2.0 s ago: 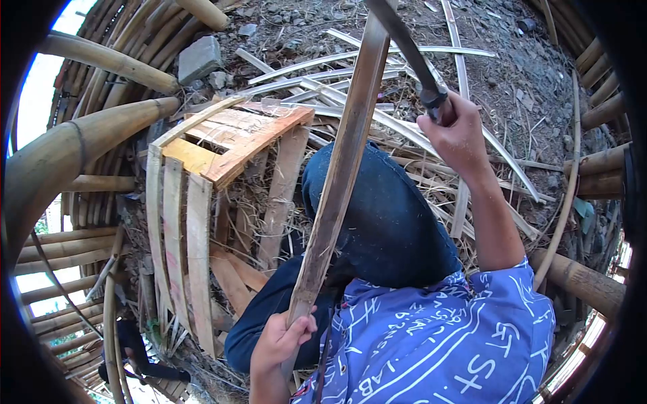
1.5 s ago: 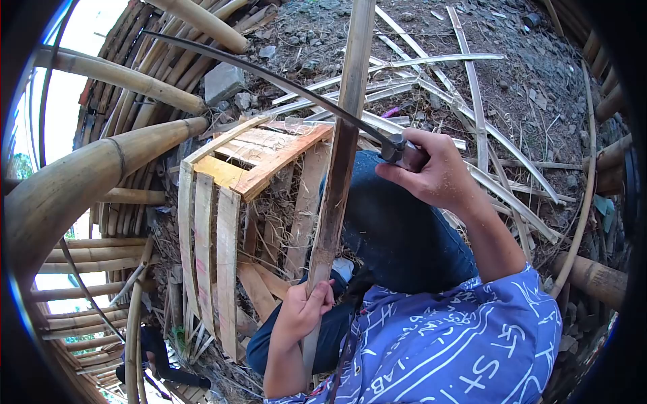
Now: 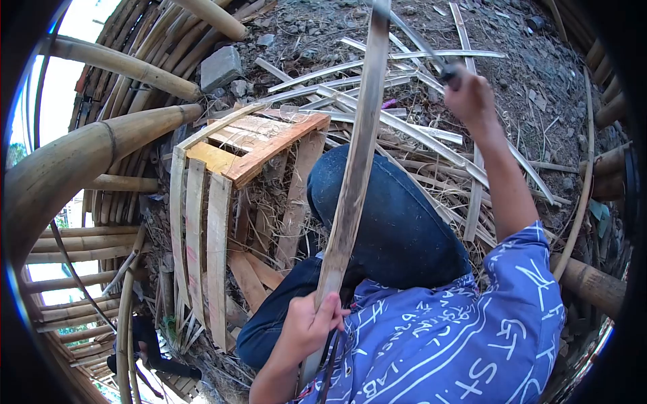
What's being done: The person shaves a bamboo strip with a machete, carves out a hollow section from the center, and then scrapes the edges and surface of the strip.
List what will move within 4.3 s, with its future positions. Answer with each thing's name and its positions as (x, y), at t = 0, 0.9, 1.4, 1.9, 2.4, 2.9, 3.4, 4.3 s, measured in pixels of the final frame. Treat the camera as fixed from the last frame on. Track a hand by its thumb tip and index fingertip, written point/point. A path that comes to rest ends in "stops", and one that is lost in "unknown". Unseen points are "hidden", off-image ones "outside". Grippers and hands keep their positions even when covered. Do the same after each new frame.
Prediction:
long flat bamboo strip: (356, 177) (365, 188) (365, 186) (370, 188) (370, 196) (366, 197) (366, 197) (367, 189)
machete with steel blade: (406, 30) (284, 159) (359, 43) (270, 151) (277, 165) (302, 151) (319, 148) (301, 140)
left hand: (334, 290)/(336, 311) (336, 269)/(333, 284) (341, 267)/(338, 279) (363, 214)/(353, 236) (364, 217)/(353, 227) (360, 219)/(351, 235) (358, 220)/(348, 241) (365, 217)/(353, 242)
right hand: (451, 79)/(450, 77) (410, 164)/(409, 145) (436, 105)/(439, 98) (416, 184)/(417, 167) (416, 161)/(418, 147) (425, 147)/(433, 126) (440, 135)/(448, 120) (428, 128)/(432, 123)

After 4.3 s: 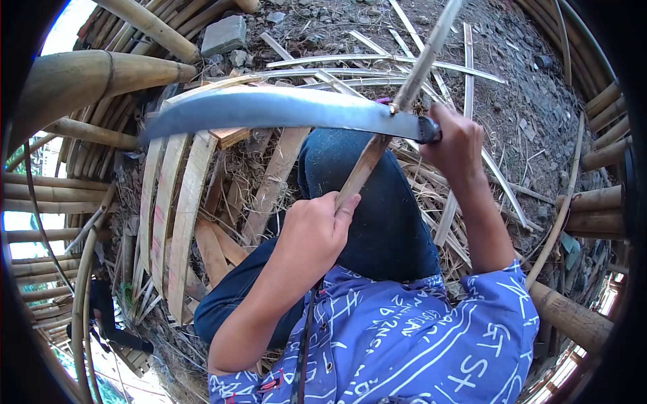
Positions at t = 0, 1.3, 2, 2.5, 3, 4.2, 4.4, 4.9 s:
long flat bamboo strip: (364, 167) (354, 170) (358, 161) (351, 160) (351, 153) (340, 154) (337, 159) (341, 161)
machete with steel blade: (303, 109) (304, 106) (359, 67) (479, 66) (397, 48) (355, 66) (352, 65) (361, 54)
left hand: (359, 193)/(340, 218) (358, 179)/(340, 212) (358, 175)/(337, 204) (350, 175)/(328, 204) (344, 171)/(321, 198) (337, 193)/(307, 192) (336, 191)/(305, 189) (344, 189)/(307, 193)
right hand: (429, 124)/(435, 119) (415, 184)/(424, 175) (438, 144)/(441, 146) (468, 134)/(471, 141) (448, 124)/(452, 129) (390, 179)/(407, 180) (388, 178)/(401, 182) (391, 171)/(409, 180)

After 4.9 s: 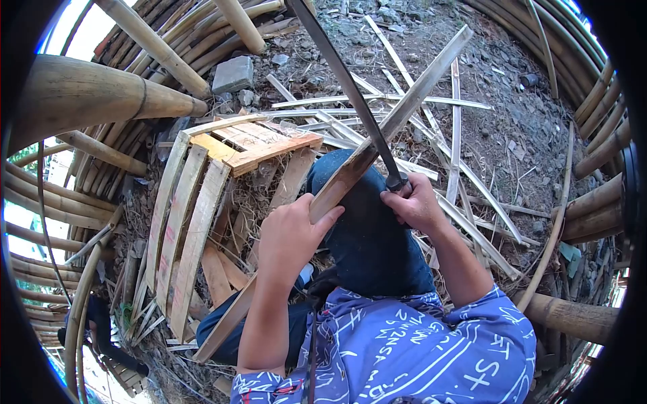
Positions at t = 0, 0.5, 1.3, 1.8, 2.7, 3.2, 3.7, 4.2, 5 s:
long flat bamboo strip: (339, 185) (339, 185) (356, 170) (352, 176) (341, 193) (344, 204) (351, 218) (311, 201) (296, 243)
machete with steel blade: (354, 96) (366, 92) (481, 86) (438, 101) (362, 89) (441, 117) (385, 77) (442, 89) (475, 101)
left hand: (341, 207)/(311, 213) (339, 206)/(311, 213) (341, 208)/(310, 213) (338, 218)/(311, 217) (276, 290)/(262, 297) (275, 303)/(258, 306) (284, 313)/(263, 317) (263, 319)/(246, 322) (259, 292)/(228, 301)
right hand: (382, 192)/(397, 200) (389, 191)/(397, 193) (446, 121)/(449, 128) (413, 167)/(418, 170) (426, 144)/(434, 146) (432, 137)/(439, 140) (436, 130)/(440, 133) (464, 140)/(470, 146) (444, 148)/(451, 144)

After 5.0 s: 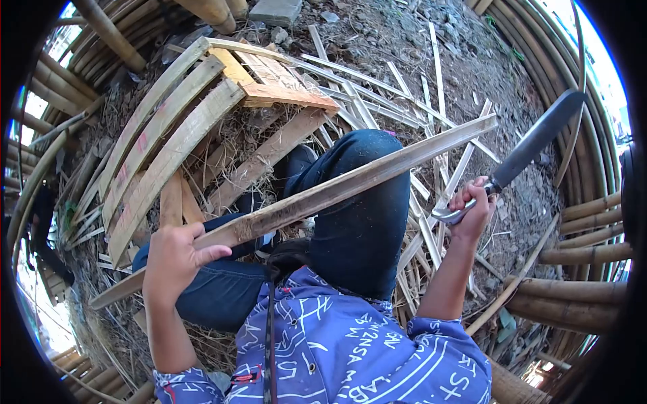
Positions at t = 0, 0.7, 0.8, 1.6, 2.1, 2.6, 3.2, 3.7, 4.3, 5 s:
long flat bamboo strip: (293, 208) (268, 197) (278, 200) (302, 213) (307, 211) (310, 210) (319, 206) (327, 201) (329, 199) (318, 210)
machete with steel blade: (518, 160) (448, 127) (437, 127) (413, 152) (413, 149) (376, 159) (372, 165) (382, 163) (378, 169) (375, 171)
left hand: (233, 250)/(189, 248) (288, 219)/(243, 205) (302, 222)/(257, 205) (310, 222)/(285, 219) (311, 218)/(290, 219) (312, 218)/(293, 215) (313, 219)/(294, 219) (323, 215)/(305, 215) (320, 215)/(302, 215) (266, 269)/(254, 264)
right hand: (471, 181)/(477, 181) (432, 185)/(434, 180) (424, 199)/(425, 189) (394, 225)/(397, 213) (391, 214)/(395, 203) (363, 240)/(368, 227) (356, 251)/(361, 237) (352, 249)/(358, 237) (367, 251)/(370, 237) (360, 248)/(363, 233)

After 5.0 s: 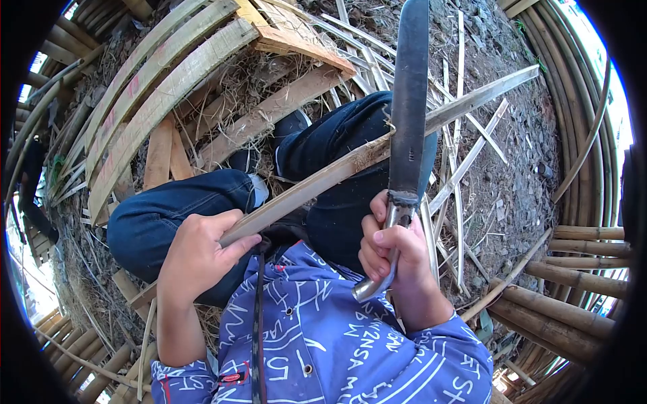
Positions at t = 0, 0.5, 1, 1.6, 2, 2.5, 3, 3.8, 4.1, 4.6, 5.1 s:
long flat bamboo strip: (329, 177) (330, 172) (326, 170) (314, 156) (300, 156) (297, 156) (289, 157) (324, 137) (350, 146) (353, 161) (352, 161)
machete with steel blade: (407, 141) (413, 145) (410, 150) (399, 153) (455, 134) (387, 142) (392, 138) (498, 133) (531, 132) (498, 138) (482, 139)
left hand: (258, 241)/(244, 234) (260, 226)/(240, 223) (260, 220)/(241, 219) (256, 208)/(235, 211) (246, 207)/(228, 208) (247, 206)/(229, 204) (237, 211)/(219, 210) (254, 203)/(251, 160) (218, 220)/(229, 180) (202, 223)/(216, 183) (198, 226)/(216, 182)
right hand: (378, 230)/(381, 212) (389, 250)/(394, 230) (382, 256)/(388, 237) (380, 256)/(385, 238) (403, 224)/(412, 206) (364, 238)/(370, 224) (364, 242)/(366, 218) (432, 218)/(446, 200) (480, 193)/(486, 182) (453, 203)/(458, 188) (442, 211)/(446, 191)

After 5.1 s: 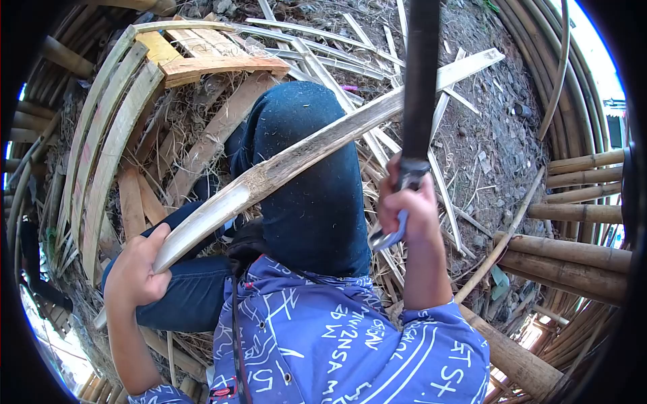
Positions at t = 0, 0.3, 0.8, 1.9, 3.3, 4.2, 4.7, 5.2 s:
long flat bamboo strip: (286, 166) (288, 165) (290, 166) (288, 162) (286, 173) (268, 192) (174, 178) (151, 107)
machete with steel blade: (419, 101) (361, 120) (457, 78) (413, 91) (377, 94) (338, 92) (421, 48) (398, 97)
left hand: (160, 271)/(164, 227) (160, 272)/(166, 228) (162, 273)/(167, 231) (169, 276)/(167, 228) (205, 273)/(206, 237) (212, 265)/(207, 234) (170, 219)/(139, 206) (109, 203)/(94, 189)
right hand: (389, 197)/(390, 173) (359, 224)/(356, 194) (424, 130)/(430, 136) (398, 160)/(402, 146) (377, 173)/(384, 152) (361, 169)/(364, 143) (362, 176)/(376, 152) (352, 188)/(361, 174)

